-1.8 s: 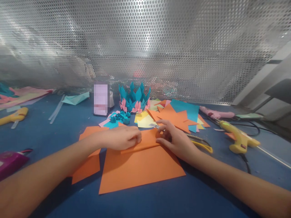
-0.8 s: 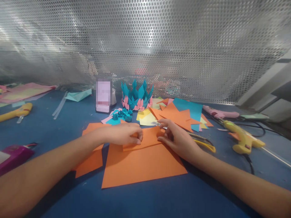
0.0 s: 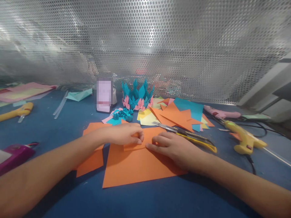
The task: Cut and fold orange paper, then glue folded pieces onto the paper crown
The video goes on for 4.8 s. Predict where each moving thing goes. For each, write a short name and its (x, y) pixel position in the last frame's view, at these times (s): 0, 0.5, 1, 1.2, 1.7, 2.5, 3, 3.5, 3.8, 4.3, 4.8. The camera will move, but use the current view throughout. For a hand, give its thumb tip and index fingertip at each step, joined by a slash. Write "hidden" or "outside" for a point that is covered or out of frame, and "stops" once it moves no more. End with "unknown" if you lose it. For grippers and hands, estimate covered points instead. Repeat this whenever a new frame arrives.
small folded orange paper: (147, 137) (148, 137) (148, 137) (147, 137) (146, 135) (149, 139) (154, 139) stops
yellow and black utility knife: (189, 136) (189, 136) (189, 136) (189, 136) (189, 136) (183, 136) (192, 141) (192, 142) (193, 142) (194, 144) (193, 146)
left hand: (141, 141)/(139, 143) (141, 142)/(139, 143) (141, 142)/(139, 143) (140, 143)/(138, 143) (135, 141)/(137, 143) (138, 143)/(139, 145) (140, 139)/(142, 145) (148, 151)/(145, 148) (149, 151)/(144, 146) (147, 150)/(146, 144) (141, 145)/(146, 142)
right hand: (163, 149)/(146, 146) (170, 144)/(172, 151) (168, 143)/(170, 153) (163, 149)/(164, 158) (140, 158)/(140, 164) (179, 134)/(172, 129) (182, 138)/(171, 136) (185, 139)/(173, 140) (187, 139)/(173, 140) (190, 142)/(177, 144) (189, 145)/(175, 146)

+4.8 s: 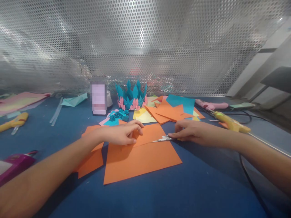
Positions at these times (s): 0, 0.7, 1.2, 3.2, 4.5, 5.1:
small folded orange paper: (148, 134) (147, 135) (145, 136) (141, 137) stops
yellow and black utility knife: (182, 137) (180, 136) (175, 140) (161, 145) (154, 148) (151, 150)
left hand: (136, 141)/(141, 138) (137, 142)/(143, 130) (135, 141)/(143, 136) (126, 142)/(143, 136) stops
right hand: (180, 136)/(167, 139) (178, 135)/(165, 135) (173, 139)/(160, 140) (162, 147)/(158, 147) (157, 151)/(144, 149) (156, 152)/(143, 150)

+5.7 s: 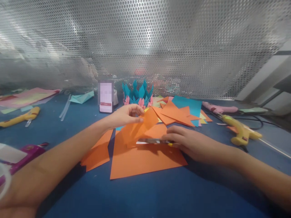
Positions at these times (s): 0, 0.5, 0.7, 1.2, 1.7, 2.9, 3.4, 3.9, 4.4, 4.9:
large orange paper sheet: (146, 157) (146, 157) (146, 157) (146, 157) (147, 151) (150, 146) (151, 145) (152, 160) (163, 136) (168, 157)
small folded orange paper: (152, 133) (152, 133) (145, 135) (151, 136) (176, 110) stops
orange paper strip: (140, 127) (99, 138) (96, 143) (95, 138) stops
yellow and black utility knife: (166, 142) (180, 127) stops
left hand: (143, 121)/(142, 115) (105, 127)/(117, 118) (107, 127)/(110, 119) (129, 128)/(125, 130) (144, 139)/(140, 128) (143, 130)/(143, 131) (140, 126)/(146, 124) (157, 139)/(161, 133) (158, 127)/(155, 123) (163, 127)/(158, 116)
right hand: (176, 141)/(161, 142) (170, 140)/(159, 137) (166, 148)/(157, 145) (176, 131)/(173, 134) (198, 113)/(189, 113) (173, 133)/(171, 111) (179, 136)/(168, 134) (180, 133)/(170, 137) (169, 131)/(162, 124) (167, 145)/(161, 141)

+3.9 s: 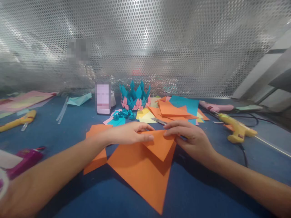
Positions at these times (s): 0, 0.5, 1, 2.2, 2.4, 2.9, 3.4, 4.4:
large orange paper sheet: (148, 160) (158, 136) (162, 157) (163, 157) (163, 157) (163, 157) (164, 155) (166, 154)
left hand: (154, 139)/(157, 133) (155, 127)/(152, 123) (159, 127)/(155, 117) (149, 120)/(148, 119) (150, 120)/(147, 119) (151, 122)/(145, 119) (144, 115)/(141, 119) (143, 116)/(137, 115)
right hand: (176, 132)/(166, 136) (165, 131)/(158, 124) (164, 145)/(158, 141) (158, 139)/(167, 148) (159, 139)/(172, 146) (159, 140)/(168, 149) (160, 140)/(166, 149) (162, 138)/(165, 146)

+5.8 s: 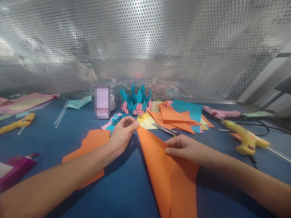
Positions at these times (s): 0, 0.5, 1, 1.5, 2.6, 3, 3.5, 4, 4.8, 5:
large orange paper sheet: (169, 173) (169, 173) (168, 173) (169, 172) (185, 180) (183, 176) (181, 174) (178, 173) (178, 171) (175, 171)
left hand: (141, 122)/(135, 121) (143, 126)/(136, 121) (150, 130)/(150, 132) (150, 132)/(149, 132) (157, 140)/(152, 140) (145, 134)/(141, 136) (141, 133)/(137, 136) (140, 129)/(136, 130) (132, 137)/(136, 141) (131, 136)/(135, 140)
right hand: (164, 152)/(172, 161) (163, 153)/(164, 159) (164, 150)/(158, 155) (162, 151)/(162, 157) (163, 145)/(163, 152) (158, 141)/(158, 145) (158, 144)/(158, 149) (156, 142)/(155, 146) (158, 139)/(155, 142) (156, 139)/(153, 142)

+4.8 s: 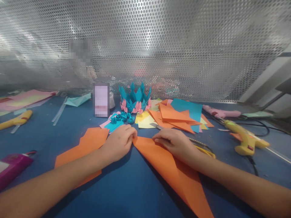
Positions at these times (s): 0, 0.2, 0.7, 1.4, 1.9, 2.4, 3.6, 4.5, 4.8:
large orange paper sheet: (176, 171) (173, 171) (173, 172) (175, 172) (175, 173) (175, 175) (175, 176) (150, 130) (146, 114)
left hand: (130, 135)/(134, 140) (129, 135)/(133, 139) (132, 133)/(133, 141) (134, 140)/(135, 142) (141, 151)/(138, 143) (151, 169)/(145, 146) outside/(164, 192) (131, 123)/(131, 124) (126, 114)/(125, 115)
right hand: (156, 139)/(153, 141) (154, 138)/(151, 141) (154, 137)/(152, 142) (153, 138)/(152, 143) (154, 138)/(153, 142) (154, 139)/(153, 142) (154, 139)/(153, 138) (160, 126)/(168, 109) (163, 124)/(175, 107)

